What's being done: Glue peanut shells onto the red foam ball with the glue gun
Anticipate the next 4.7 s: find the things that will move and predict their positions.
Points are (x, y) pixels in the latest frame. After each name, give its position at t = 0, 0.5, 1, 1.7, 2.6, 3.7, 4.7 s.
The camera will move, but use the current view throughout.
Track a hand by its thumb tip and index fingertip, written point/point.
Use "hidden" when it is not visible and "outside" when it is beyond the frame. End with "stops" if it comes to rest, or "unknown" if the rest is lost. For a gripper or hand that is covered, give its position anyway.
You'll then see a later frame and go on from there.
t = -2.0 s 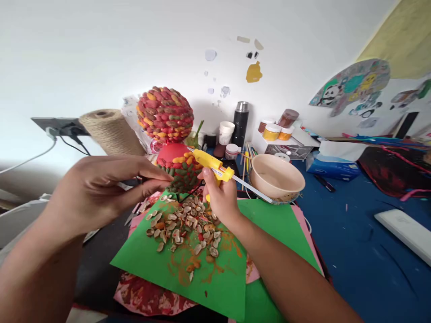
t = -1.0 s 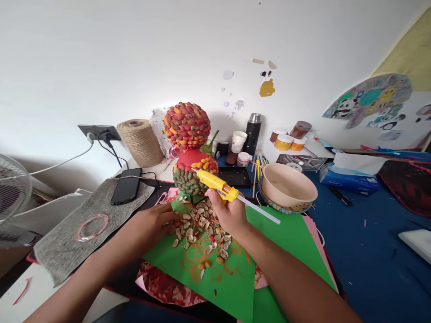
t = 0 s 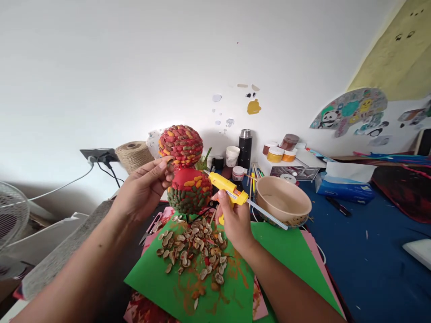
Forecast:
yellow hot glue gun: (227, 188) (227, 186) (232, 183) (234, 179) (218, 194) stops
orange-painted peanut shell: (170, 161) (188, 174) (212, 203) (211, 231) (189, 180) stops
left hand: (168, 161)/(170, 161) (191, 175)/(189, 173) (214, 205)/(215, 201) (212, 236)/(215, 231) (194, 182)/(189, 178) (197, 183)/(191, 180) (198, 183)/(191, 180)
right hand: (219, 189)/(212, 200) (222, 186)/(213, 200) (236, 180)/(209, 190) (236, 176)/(214, 186) (215, 196)/(203, 210) (212, 196)/(211, 216) (210, 197)/(205, 211)

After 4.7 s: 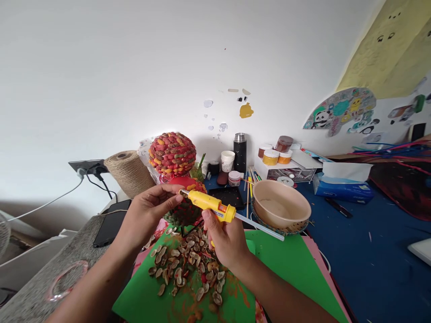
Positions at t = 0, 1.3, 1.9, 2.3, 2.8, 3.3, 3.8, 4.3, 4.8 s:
yellow hot glue gun: (211, 205) (213, 205) (213, 204) (212, 204) (212, 204) (211, 205) (210, 206) (210, 208) (217, 194)
orange-painted peanut shell: (182, 193) (183, 193) (182, 193) (181, 191) (180, 192) (179, 192) (178, 192) (171, 187) (175, 189)
left hand: (189, 194)/(183, 190) (187, 195)/(183, 191) (187, 196)/(181, 191) (185, 196)/(179, 190) (185, 195)/(179, 189) (183, 193)/(178, 189) (180, 193)/(176, 189) (177, 189)/(172, 184) (179, 190)/(178, 189)
right hand: (203, 208)/(200, 223) (203, 208)/(202, 224) (204, 208)/(201, 222) (203, 208)/(201, 222) (202, 208)/(204, 225) (202, 208)/(203, 225) (200, 209)/(199, 224) (201, 211)/(197, 225) (211, 192)/(201, 210)

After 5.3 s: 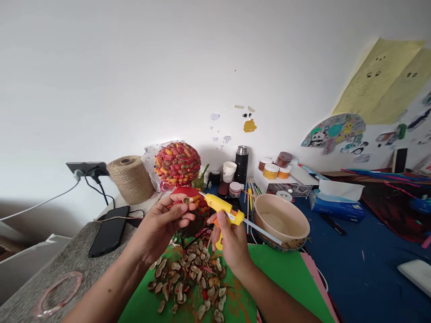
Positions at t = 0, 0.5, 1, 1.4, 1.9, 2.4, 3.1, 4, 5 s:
yellow hot glue gun: (224, 209) (225, 210) (225, 210) (229, 206) (229, 205) (229, 207) (231, 205) (227, 215) (220, 220)
orange-painted peanut shell: (187, 201) (185, 202) (191, 204) (206, 217) (205, 218) (209, 221) (198, 210) (195, 207) (194, 209)
left hand: (193, 209)/(186, 200) (188, 200)/(182, 201) (193, 205)/(192, 199) (207, 216)/(205, 209) (210, 221)/(208, 214) (214, 222)/(210, 216) (203, 210)/(200, 206) (197, 206)/(196, 207) (197, 205)/(193, 203)
right hand: (220, 210)/(208, 225) (221, 209)/(210, 222) (224, 209)/(207, 226) (230, 206)/(208, 221) (233, 203)/(205, 213) (231, 204)/(205, 214) (235, 203)/(208, 213) (225, 220)/(206, 228) (214, 226)/(208, 237)

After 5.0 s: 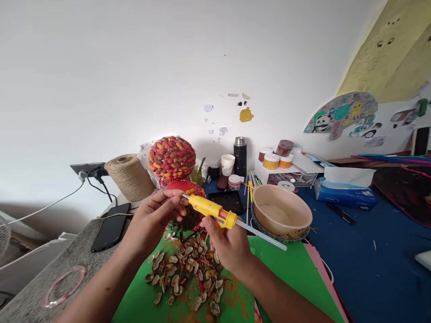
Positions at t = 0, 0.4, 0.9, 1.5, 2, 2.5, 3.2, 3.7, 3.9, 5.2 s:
right hand: (204, 216)/(202, 228) (202, 215)/(201, 230) (202, 216)/(202, 232) (200, 216)/(198, 229) (201, 216)/(197, 225) (201, 216)/(197, 226) (202, 215)/(198, 225) (202, 215)/(200, 226) (201, 215)/(199, 226) (206, 212)/(207, 237)

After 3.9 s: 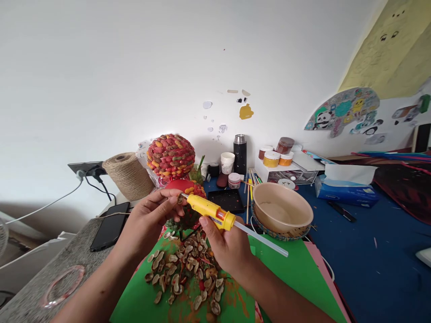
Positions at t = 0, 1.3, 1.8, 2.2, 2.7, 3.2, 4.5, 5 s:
orange-painted peanut shell: (182, 200) hidden hidden hidden (175, 190) (179, 192) (183, 197) (184, 197)
right hand: (200, 215)/(198, 226) (204, 212)/(206, 236) (196, 216)/(204, 240) (194, 221)/(194, 233) (205, 217)/(198, 232) (204, 216)/(199, 229) (202, 215)/(199, 231) (202, 215)/(202, 233)

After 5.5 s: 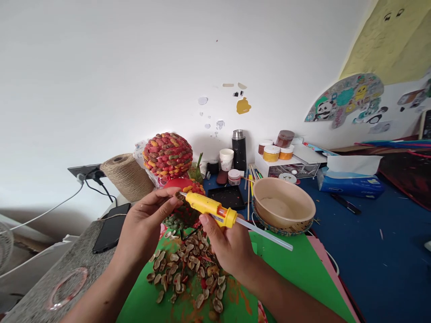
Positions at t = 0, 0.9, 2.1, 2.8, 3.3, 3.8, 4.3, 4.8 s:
orange-painted peanut shell: (181, 196) (177, 194) (174, 193) (57, 166) (158, 186) hidden hidden hidden
left hand: (183, 196)/(179, 190) (179, 195)/(174, 188) (173, 193)/(170, 187) (67, 169)/(49, 163) (157, 188)/(164, 187) (165, 194)/(172, 197) stops

